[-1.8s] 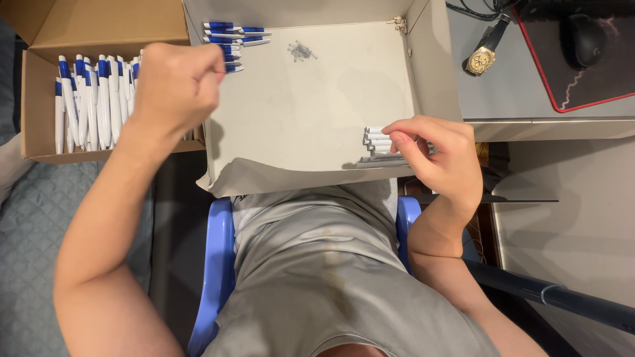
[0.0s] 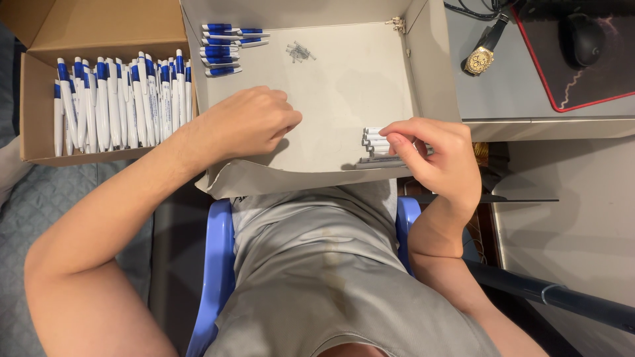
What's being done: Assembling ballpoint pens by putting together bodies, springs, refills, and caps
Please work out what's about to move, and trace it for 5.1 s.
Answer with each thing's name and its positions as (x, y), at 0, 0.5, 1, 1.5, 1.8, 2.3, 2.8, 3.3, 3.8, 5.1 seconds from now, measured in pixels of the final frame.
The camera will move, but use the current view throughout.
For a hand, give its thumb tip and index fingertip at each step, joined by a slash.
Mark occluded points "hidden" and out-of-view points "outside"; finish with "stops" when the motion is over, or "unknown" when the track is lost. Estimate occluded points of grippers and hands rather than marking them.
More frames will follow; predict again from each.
left hand: (280, 123)/(272, 134) (274, 133)/(272, 136) (264, 158)/(263, 157) (252, 165)/(253, 166) (248, 163)/(252, 167) (248, 162)/(251, 166) (247, 164)/(250, 169) (246, 165)/(248, 171) (245, 163)/(247, 170) (244, 159)/(247, 164)

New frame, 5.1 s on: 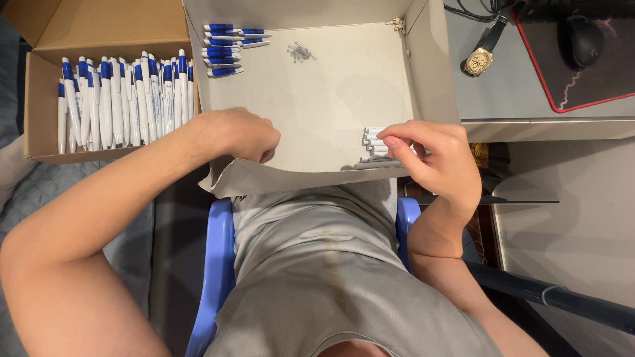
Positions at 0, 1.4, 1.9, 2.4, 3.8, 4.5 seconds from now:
thin white ink refill: hidden (272, 157) (330, 126) (373, 142) (373, 128) (372, 130)
left hand: (245, 159)/(249, 164) (252, 152)/(254, 153) (322, 137)/(324, 131) (366, 144)/(366, 141) (290, 48)/(300, 49) (286, 47)/(297, 47)
right hand: (393, 135)/(383, 142) (396, 133)/(386, 145) (392, 126)/(385, 134) (382, 142)/(374, 138) stops

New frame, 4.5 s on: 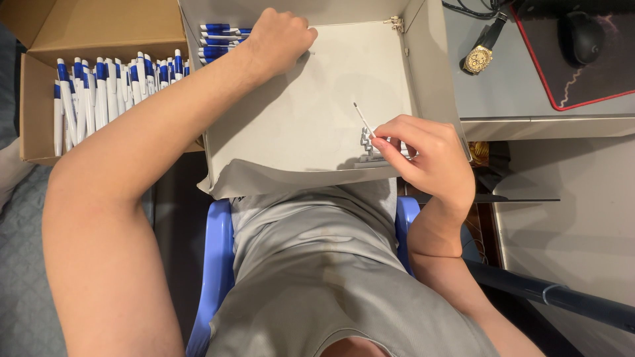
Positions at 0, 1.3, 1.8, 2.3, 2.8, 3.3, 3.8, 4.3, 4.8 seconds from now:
left hand: (284, 45)/(294, 45) (270, 39)/(291, 37) (271, 39)/(291, 37) (275, 42)/(291, 38) (277, 42)/(289, 44) (271, 40)/(288, 43) (269, 40)/(289, 40) (269, 41)/(292, 35) (300, 33)/(296, 29)

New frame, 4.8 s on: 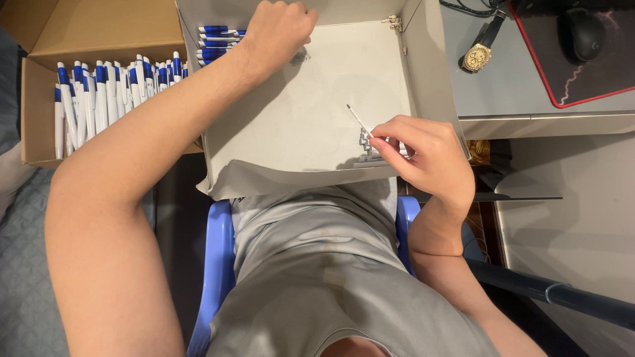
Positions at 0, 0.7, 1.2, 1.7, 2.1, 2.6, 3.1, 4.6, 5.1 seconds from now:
thin white ink refill: (365, 129) (366, 127) (366, 127) (366, 128) (366, 128) (366, 128) (366, 128) hidden (368, 89)
small metal spring: hidden hidden hidden hidden hidden hidden hidden (342, 96) (343, 109)
left hand: (299, 34)/(295, 30) (280, 43)/(296, 24) (280, 44)/(295, 23) (266, 39)/(277, 33) (277, 44)/(292, 32) (272, 42)/(293, 34) (285, 40)/(290, 37) (315, 92)/(323, 94) (314, 122)/(330, 132)
right hand: (375, 137)/(375, 143) (376, 136)/(376, 143) (377, 135)/(377, 144) (376, 136)/(376, 142) (376, 136)/(376, 143) (376, 137)/(376, 144) (376, 137)/(376, 143) (406, 127)/(388, 127) (363, 129)/(364, 137)

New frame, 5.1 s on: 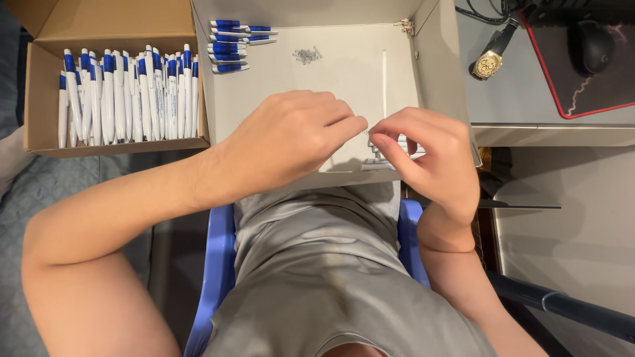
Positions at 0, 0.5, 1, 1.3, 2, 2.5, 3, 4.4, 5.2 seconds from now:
thin white ink refill: (384, 91) (382, 87) (375, 92) (381, 90) (378, 116) (371, 126) (359, 137) (307, 123) (280, 124)
small metal spring: (356, 110) (359, 126) (358, 124) (363, 130) (341, 114) (326, 102) hidden (339, 120) (307, 118)
small metal spring: hidden (367, 130) (362, 136) hidden hidden hidden hidden (384, 118) hidden
left hand: (327, 122)/(344, 132) (353, 128)/(349, 127) (354, 128)/(354, 126) (356, 134)/(349, 132) (340, 107)/(335, 104) (329, 98)/(325, 100) (344, 128)/(339, 130) (332, 128)/(336, 120) (293, 121)/(302, 119)
right hand: (377, 131)/(377, 140) (376, 128)/(379, 140) (374, 133)/(378, 141) (377, 133)/(380, 142) (403, 141)/(406, 156) (400, 151)/(404, 163) (387, 151)/(391, 164) (400, 112)/(399, 114) (356, 37)/(360, 43)

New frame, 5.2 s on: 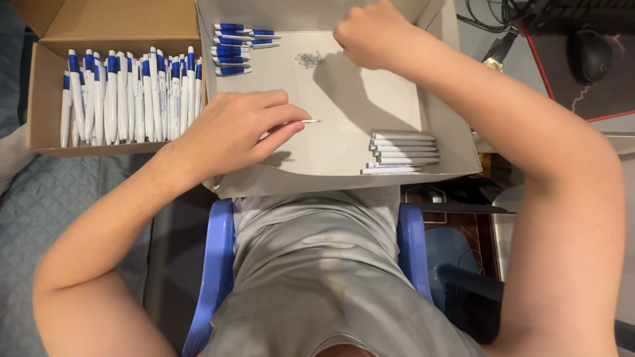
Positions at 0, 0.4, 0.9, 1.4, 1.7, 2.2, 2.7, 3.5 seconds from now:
thin white ink refill: (284, 126) (287, 128) (286, 130) (285, 128) (284, 131) (283, 131) (285, 130) (303, 126)
small metal spring: (311, 121) (312, 126) (312, 128) (309, 127) (308, 130) (306, 130) (308, 129) (325, 123)
white pen barrel: (399, 133) (399, 133) (399, 133) hidden hidden hidden hidden (384, 132)
left hand: (297, 123)/(305, 121) (297, 128)/(307, 126) (296, 132)/(308, 128) (293, 131)/(305, 127) (292, 134)/(302, 129) (290, 134)/(298, 131) (292, 133)/(300, 130) (306, 122)/(318, 118)
right hand: (359, 41)/(362, 48) (352, 32)/(346, 44) (342, 33)/(333, 38) (370, 120)/(377, 121) (385, 143)/(387, 134) (385, 135)/(388, 132) (388, 130)/(389, 125) (367, 128)/(359, 118)

